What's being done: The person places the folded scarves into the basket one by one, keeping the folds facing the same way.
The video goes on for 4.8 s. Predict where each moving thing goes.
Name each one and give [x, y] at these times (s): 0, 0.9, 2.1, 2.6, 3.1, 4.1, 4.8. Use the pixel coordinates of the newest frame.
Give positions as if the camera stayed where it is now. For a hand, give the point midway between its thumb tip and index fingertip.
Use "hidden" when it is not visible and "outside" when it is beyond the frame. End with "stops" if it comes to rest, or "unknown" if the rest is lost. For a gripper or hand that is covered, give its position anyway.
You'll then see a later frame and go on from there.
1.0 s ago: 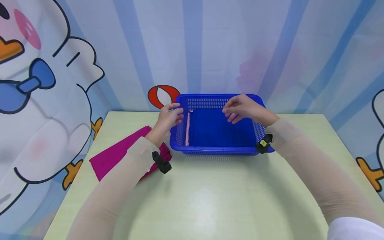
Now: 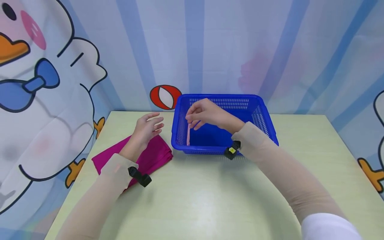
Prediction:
folded magenta scarf: [142, 159] [142, 159] [142, 159] [127, 161] stops
left hand: [162, 115] [135, 127] [113, 152] [108, 162] [104, 166] [108, 168] [107, 168]
right hand: [187, 118] [151, 133] [154, 141] [160, 142] [160, 143] [161, 144] [160, 135]

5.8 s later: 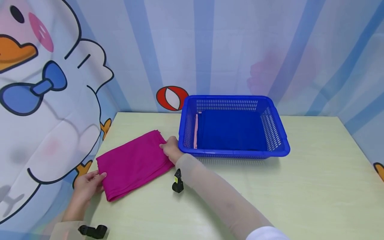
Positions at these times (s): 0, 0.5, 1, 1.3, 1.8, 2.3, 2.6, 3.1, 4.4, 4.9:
folded magenta scarf: [134, 165] [131, 166] [126, 165] [124, 162] [121, 158] [122, 154] [124, 151] [134, 146] [161, 134] [180, 128]
left hand: [110, 168] [108, 165] [103, 163] [99, 160] [97, 155] [97, 151] [98, 147] [104, 141] [131, 128] [147, 120]
right hand: [164, 143] [161, 141] [157, 139] [156, 137] [155, 134] [156, 129] [158, 127] [169, 122] [196, 117] [212, 112]

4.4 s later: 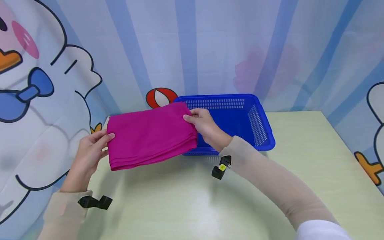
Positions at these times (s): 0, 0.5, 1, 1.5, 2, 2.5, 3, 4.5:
folded magenta scarf: [152, 135] [170, 128] [182, 125] [189, 122] [200, 119] [209, 119] [215, 119] [221, 124]
left hand: [121, 131] [137, 121] [149, 117] [156, 114] [165, 111] [174, 110] [180, 110] [191, 115]
right hand: [185, 117] [200, 111] [212, 108] [219, 107] [228, 106] [235, 106] [240, 107] [243, 113]

